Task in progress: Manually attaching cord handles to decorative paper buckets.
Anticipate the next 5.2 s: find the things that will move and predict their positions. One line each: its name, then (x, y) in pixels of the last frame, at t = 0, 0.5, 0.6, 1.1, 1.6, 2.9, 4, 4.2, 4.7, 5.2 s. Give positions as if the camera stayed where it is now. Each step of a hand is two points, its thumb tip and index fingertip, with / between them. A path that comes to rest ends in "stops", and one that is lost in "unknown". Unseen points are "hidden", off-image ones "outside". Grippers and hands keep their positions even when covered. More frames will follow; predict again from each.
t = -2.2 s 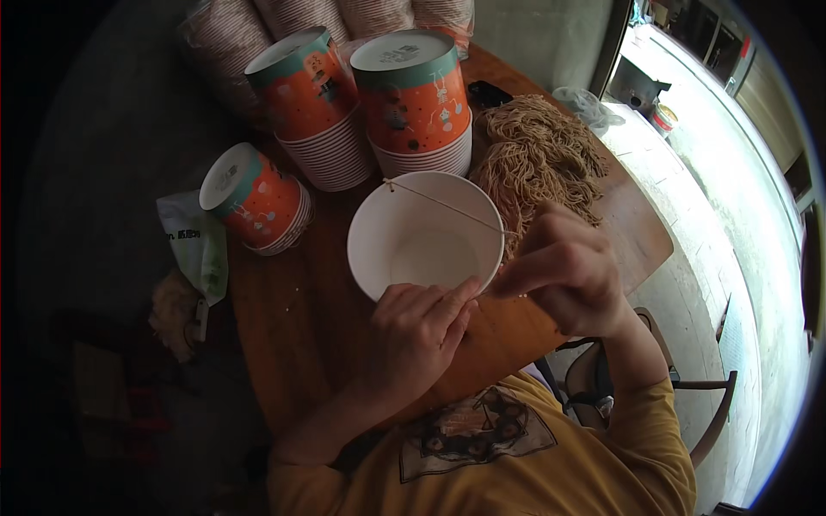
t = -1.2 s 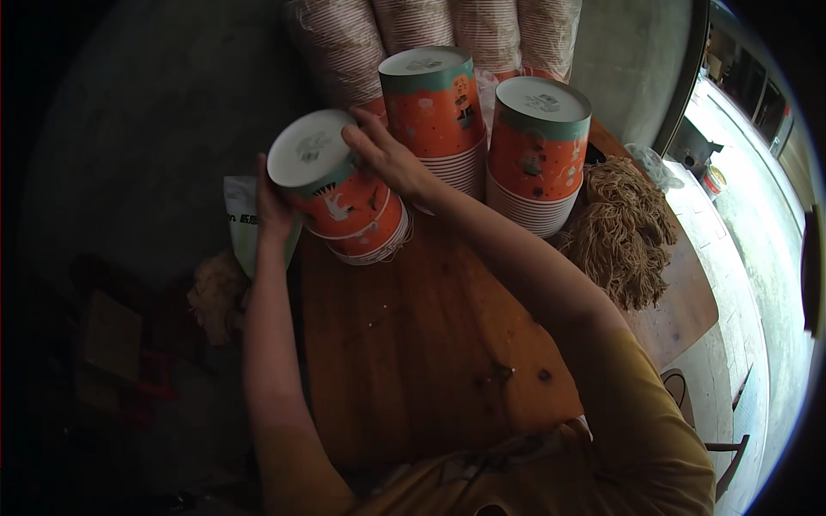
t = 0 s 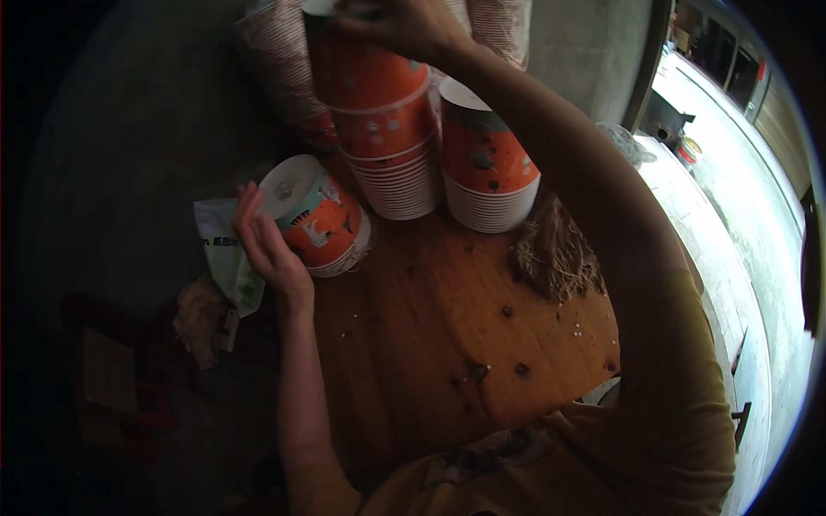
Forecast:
orange paper bucket with teal band: (368, 58) (414, 252) (440, 271) (463, 273) (459, 275) (484, 262) (483, 264) (486, 265) (484, 281) (487, 286)
tan cord piece: hidden hidden hidden (566, 288) (551, 291) (482, 310) (474, 311) (477, 311) (530, 305) (549, 301)
left hand: (260, 218)/(259, 190) (350, 290)/(339, 243) (433, 315)/(422, 291) (490, 327)/(489, 298) (429, 319)/(445, 286) (490, 309)/(496, 265) (489, 316)/(489, 270) (493, 314)/(499, 273) (522, 299)/(521, 301) (541, 304)/(541, 297)
right hand: (337, 24)/outside (567, 239)/(563, 219) (570, 265)/(574, 256) (569, 287)/(574, 284) (558, 290)/(556, 282) (493, 318)/(499, 304) (507, 296)/(519, 294) (507, 298)/(520, 295) (534, 307)/(547, 301) (555, 300)/(557, 300)

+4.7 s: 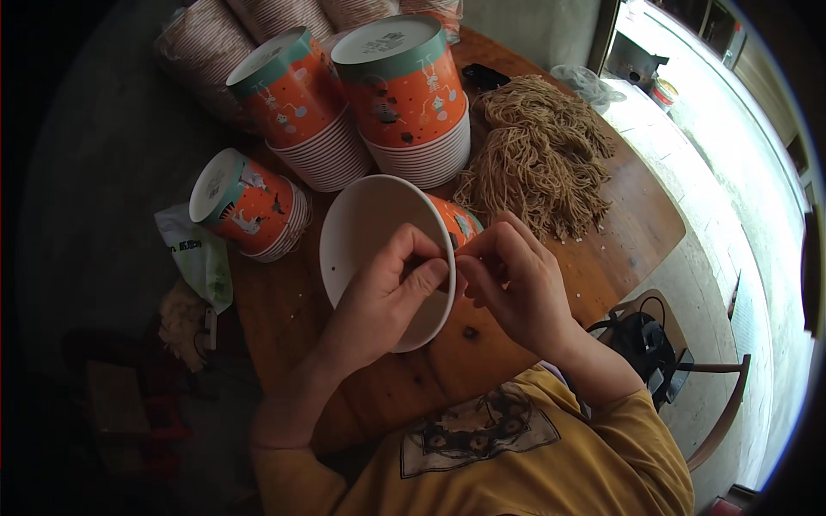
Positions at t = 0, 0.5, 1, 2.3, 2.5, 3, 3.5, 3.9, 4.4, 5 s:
orange paper bucket with teal band: (394, 245) (405, 250) (413, 237) (408, 247) stops
tan cord piece: (453, 266) (481, 258) (457, 258) (459, 308) (457, 281) (431, 270) (465, 253) (474, 264) (476, 245) (461, 260)
left hand: (439, 260)/(443, 262) (471, 262)/(472, 255) (437, 258)/(438, 251) (423, 279)/(434, 270) (429, 284)/(442, 274) (448, 284)/(454, 279) (466, 273)/(473, 275) (469, 266)/(478, 267) (462, 263)/(465, 256) (459, 272)/(455, 255)
right hand: (460, 267)/(475, 259) (487, 257)/(491, 256) (481, 280)/(477, 230) (492, 311)/(493, 297) (483, 292)/(484, 278) (451, 262)/(450, 249) (465, 229)/(462, 219) (489, 271)/(496, 249) (470, 297)/(482, 288) (477, 268)/(485, 253)

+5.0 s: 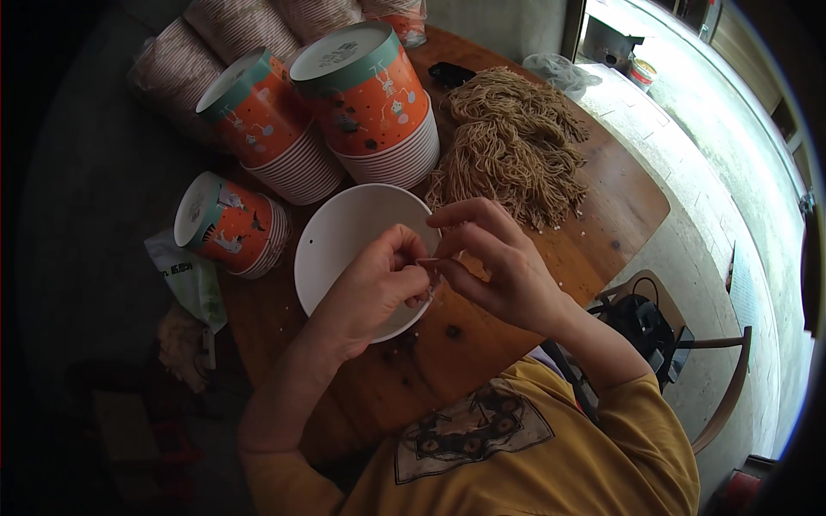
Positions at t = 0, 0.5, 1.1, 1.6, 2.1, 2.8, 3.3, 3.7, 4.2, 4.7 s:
tan cord piece: (429, 261) (438, 266) (454, 277) (460, 274) (451, 289) (450, 298) (458, 286) (456, 284) (454, 282) (448, 276)
left hand: (428, 273)/(422, 256) (429, 275)/(428, 257) (441, 281)/(437, 248) (438, 291)/(445, 253) (438, 297)/(436, 287) (432, 297)/(428, 285) (439, 294)/(439, 283) (441, 291)/(443, 286) (438, 279)/(443, 284) (438, 271)/(445, 281)
right hand: (444, 267)/(451, 251) (443, 283)/(453, 265) (453, 288)/(463, 272) (455, 286)/(461, 281) (449, 299)/(455, 287) (452, 306)/(457, 291) (457, 294)/(464, 283) (455, 292)/(461, 284) (452, 290)/(457, 280) (457, 291)/(458, 275)

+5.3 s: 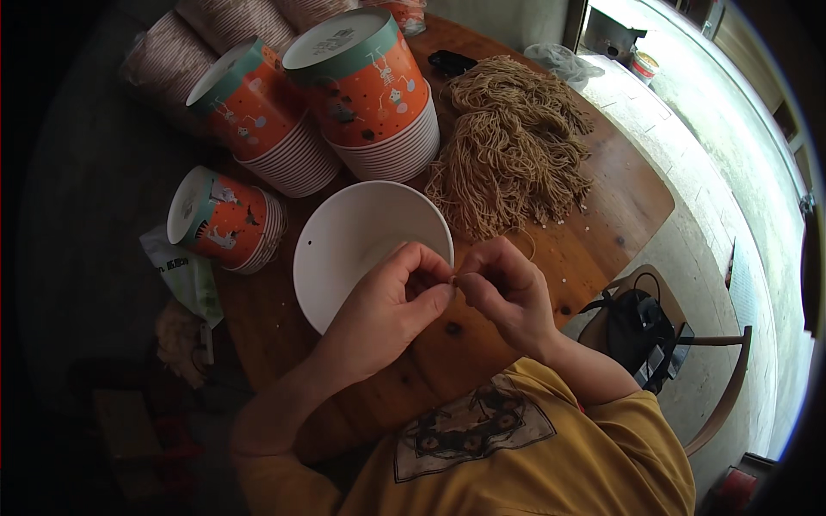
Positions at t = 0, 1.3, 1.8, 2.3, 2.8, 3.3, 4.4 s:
tan cord piece: (456, 277) (465, 271) (462, 278) (457, 280) (464, 278) (465, 279) (435, 307)
right hand: (463, 278)/(465, 272) (498, 252)/(495, 237) (469, 286)/(467, 264) (471, 280)/(472, 273) (485, 264)/(481, 264) (465, 297)/(472, 264) (471, 306)/(474, 297)

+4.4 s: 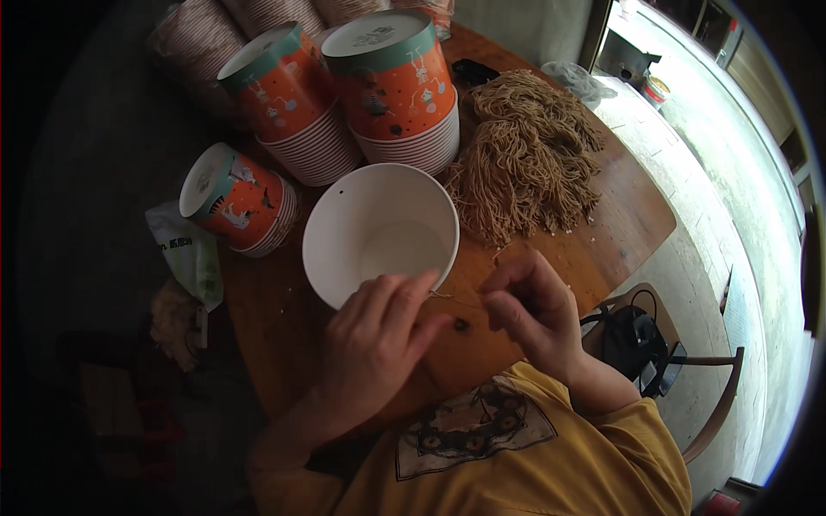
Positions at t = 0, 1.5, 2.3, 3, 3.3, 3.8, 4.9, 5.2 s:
orange paper bucket with teal band: (381, 237) (381, 237) (350, 292) (356, 281) (359, 282) (350, 279) (354, 268) (354, 268)
tan cord piece: (454, 298) (425, 266) (419, 282) (365, 263) (364, 263) (374, 261) (402, 265) (397, 256)
left hand: (430, 314)/(426, 291) (315, 328)/(315, 326) (418, 336)/(397, 287) (377, 341)/(362, 256) (382, 347)/(364, 260) (381, 289)/(388, 282) (366, 277)/(366, 282) (363, 253)/(370, 260)
right hand: (490, 299)/(492, 291) (580, 221)/(575, 180) (518, 225)/(488, 238) (419, 297)/(421, 288) (409, 296)/(410, 287) (408, 295)/(404, 280) (434, 298)/(431, 288) (443, 286)/(443, 277)

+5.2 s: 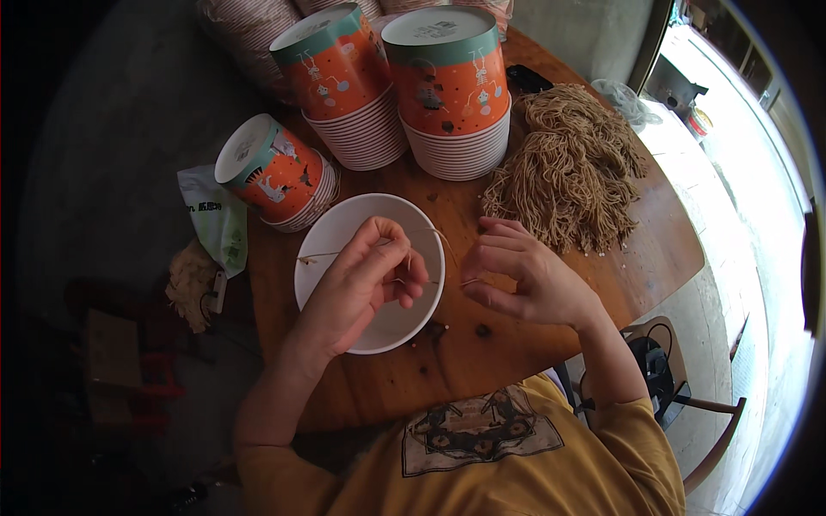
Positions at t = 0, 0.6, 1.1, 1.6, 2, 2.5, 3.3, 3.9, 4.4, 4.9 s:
tan cord piece: (434, 252) (432, 243) (447, 259) (446, 245) (455, 244) (447, 241) (453, 248) (468, 261) (476, 268) (465, 267)
left hand: (400, 244)/(406, 252) (429, 241)/(443, 239) (447, 257)/(456, 263) (451, 244)/(457, 252) (451, 251)/(458, 251) (452, 259)/(452, 245) (463, 267)/(458, 228) (463, 275)/(466, 228) (467, 278)/(477, 237) (459, 276)/(468, 220)
right hand: (474, 289)/(476, 280) (448, 263)/(453, 245) (425, 248)/(431, 231) (466, 267)/(479, 249) (477, 257)/(484, 256) (471, 287)/(475, 274) (472, 254)/(471, 240) (493, 260)/(489, 253) (507, 263)/(501, 256) (477, 283)/(487, 261)

